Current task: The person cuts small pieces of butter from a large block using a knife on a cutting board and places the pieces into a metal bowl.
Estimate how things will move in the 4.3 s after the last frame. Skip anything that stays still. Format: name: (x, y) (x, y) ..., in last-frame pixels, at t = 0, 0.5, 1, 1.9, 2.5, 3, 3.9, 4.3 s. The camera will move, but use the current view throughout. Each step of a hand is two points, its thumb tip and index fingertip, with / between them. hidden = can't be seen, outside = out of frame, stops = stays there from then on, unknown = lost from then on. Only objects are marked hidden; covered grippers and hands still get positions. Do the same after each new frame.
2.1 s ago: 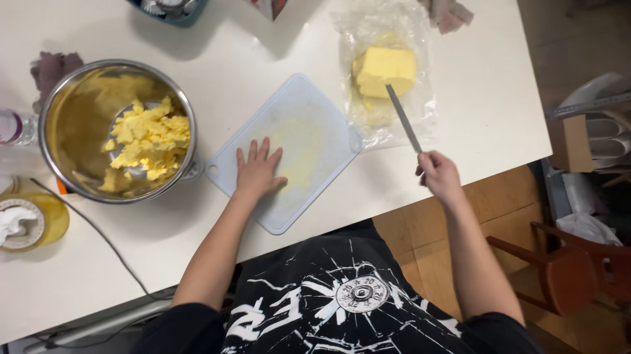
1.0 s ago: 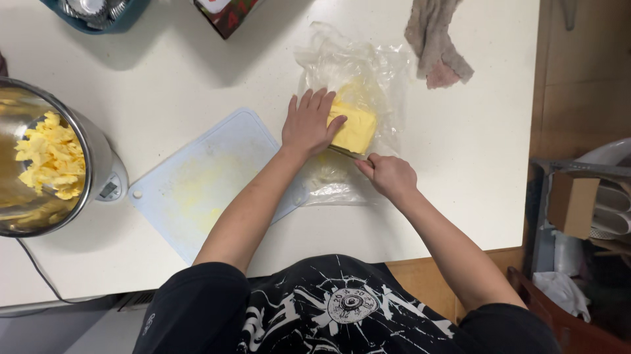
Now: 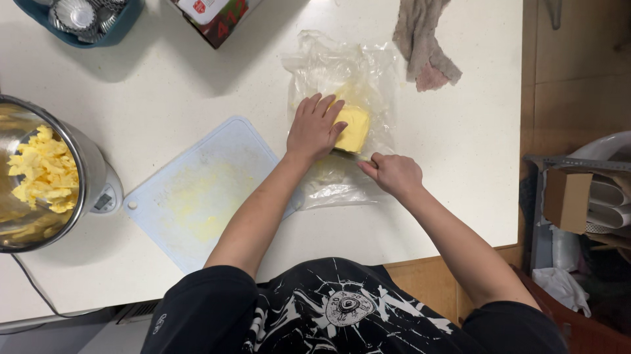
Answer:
kitchen knife: (355, 158) (348, 153) (348, 168) (249, 215) (352, 169) (355, 151) (348, 165) (351, 168)
large butter block: (347, 128) (343, 128) (340, 117) (340, 117) (340, 117) (342, 123) (341, 139) (336, 131)
butter slice: hidden hidden (322, 156) (215, 191) (205, 196) (196, 201) stops
left hand: (346, 123)/(341, 101) (330, 120)/(322, 96) (277, 145)/(271, 128) (228, 194)/(212, 176) (238, 190)/(227, 172) (346, 106)/(329, 83) (342, 128)/(331, 114) (336, 143)/(327, 111)
right hand: (360, 165)/(378, 172) (353, 162)/(372, 171) (367, 163)/(374, 192) (270, 216)/(273, 243) (369, 186)/(373, 205) (366, 157)/(381, 166) (358, 169)/(373, 180) (355, 181)/(372, 176)

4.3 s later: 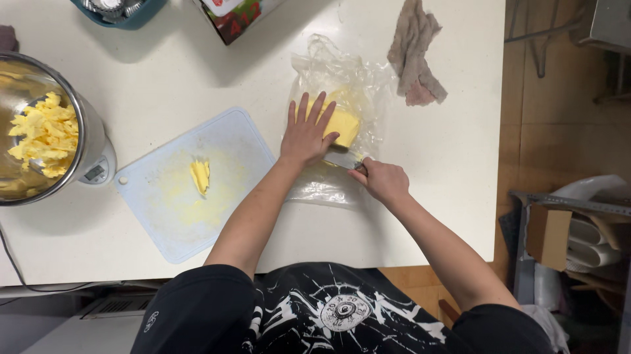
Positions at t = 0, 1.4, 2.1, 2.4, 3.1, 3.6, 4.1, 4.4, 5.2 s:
kitchen knife: (347, 162) (238, 184) (238, 186) (235, 177) (226, 165) (224, 157) (221, 158) (224, 170) (228, 174)
large butter block: (338, 124) (307, 110) stops
butter slice: hidden (223, 186) (197, 172) hidden hidden hidden hidden hidden hidden
left hand: (336, 135)/(332, 105) (228, 190)/(230, 185) (200, 180)/(193, 165) (179, 172)/(179, 170) (208, 142)/(194, 120) (206, 140)/(193, 117) (204, 136)/(189, 112) (206, 145)/(193, 120) (207, 164)/(193, 139)
right hand: (349, 173)/(365, 173) (260, 199)/(267, 218) (253, 195)/(253, 218) (249, 187)/(267, 196) (230, 167)/(259, 168) (225, 160)/(257, 162) (224, 159)/(253, 163) (226, 170)/(255, 173) (234, 179)/(263, 180)

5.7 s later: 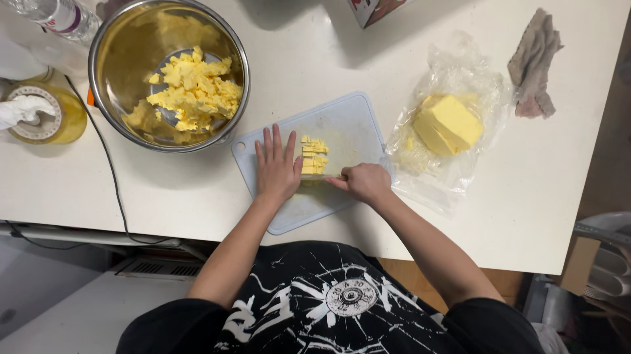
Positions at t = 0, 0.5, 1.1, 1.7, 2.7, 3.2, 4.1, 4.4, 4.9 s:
kitchen knife: (319, 177) (320, 182) (322, 179) (313, 193) (328, 183) (328, 177) (314, 160) stops
light blue cutting board: (312, 162) (312, 162) (312, 162) (312, 162) (312, 162) (312, 162) (305, 157) (310, 153) (321, 145)
left hand: (301, 159)/(291, 133) (302, 166)/(293, 139) (305, 155)/(297, 129) (341, 158)/(338, 130) (356, 154)/(358, 127) (356, 144)/(357, 116) (258, 154)/(252, 131) (246, 173)/(248, 156) (257, 175)/(261, 159)
right hand: (328, 183)/(350, 186) (327, 186)/(348, 188) (328, 182)/(346, 186) (314, 196)/(310, 208) (330, 186)/(326, 202) (331, 184)/(327, 201) (321, 180)/(322, 197) stops

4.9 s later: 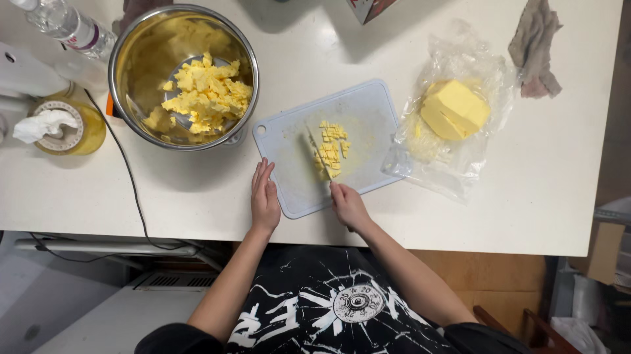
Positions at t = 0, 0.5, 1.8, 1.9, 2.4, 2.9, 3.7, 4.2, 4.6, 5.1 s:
light blue cutting board: (330, 148) (330, 148) (330, 148) (330, 148) (330, 148) (330, 148) (308, 146) (302, 158) (327, 163) (327, 163)
left hand: (271, 179)/(273, 164) (271, 177)/(273, 162) (271, 175)/(272, 158) (271, 175)/(272, 159) (270, 174)/(271, 158) (270, 173)/(272, 156) (292, 161)/(278, 145) (297, 177)/(280, 154) (290, 179)/(278, 160) (269, 193)/(263, 178)
right hand: (331, 183)/(333, 199) (339, 177)/(339, 195) (334, 180)/(336, 197) (334, 177)/(335, 195) (334, 176)/(335, 194) (336, 176)/(337, 193) (331, 174)/(333, 193) (332, 184)/(337, 203) (330, 176)/(336, 194) (341, 176)/(346, 196)

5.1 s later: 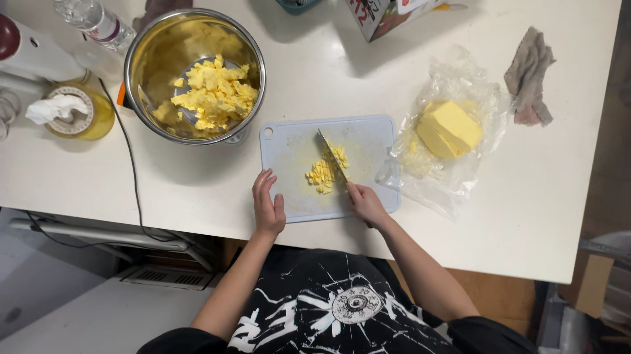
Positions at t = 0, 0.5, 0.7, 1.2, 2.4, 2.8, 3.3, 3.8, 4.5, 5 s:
kitchen knife: (339, 165) (335, 187) (339, 189) (340, 184) (342, 174) (344, 168) (344, 168) (342, 166) (346, 155) (347, 151)
left hand: (280, 193)/(275, 178) (325, 215)/(319, 184) (330, 217)/(322, 186) (333, 212)/(321, 179) (342, 204)/(329, 169) (342, 195)/(333, 161) (339, 197)/(331, 163) (336, 192)/(327, 160) (340, 182)/(333, 149) (338, 173)/(334, 141)
right hand: (349, 182)/(352, 201) (355, 188)/(359, 193) (354, 188)/(366, 191) (355, 182)/(366, 188) (357, 172)/(364, 178) (357, 170)/(366, 176) (357, 165)/(366, 172) (355, 168)/(366, 176) (360, 155)/(368, 165) (359, 152)/(367, 162)

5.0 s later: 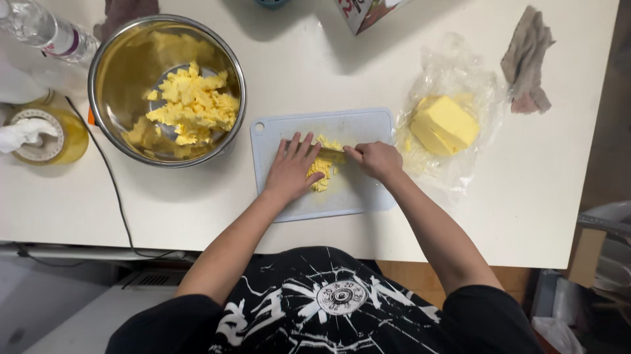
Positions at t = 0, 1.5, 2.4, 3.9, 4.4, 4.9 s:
kitchen knife: (333, 151) (323, 185) (326, 181) (369, 143) (347, 172) (326, 182)
pile of chopped butter: (323, 165) (323, 165) (323, 165) (323, 165) (326, 150) (320, 152)
left hand: (324, 176)/(319, 142) (313, 214)/(304, 181) (314, 210)/(304, 176) (300, 153)/(285, 133) (324, 155)/(313, 130) (325, 155)/(313, 127)
right hand: (345, 152)/(354, 162) (336, 187)/(348, 191) (340, 187)/(354, 193) (379, 156)/(369, 177) (356, 183)/(346, 203) (335, 188)/(328, 210)

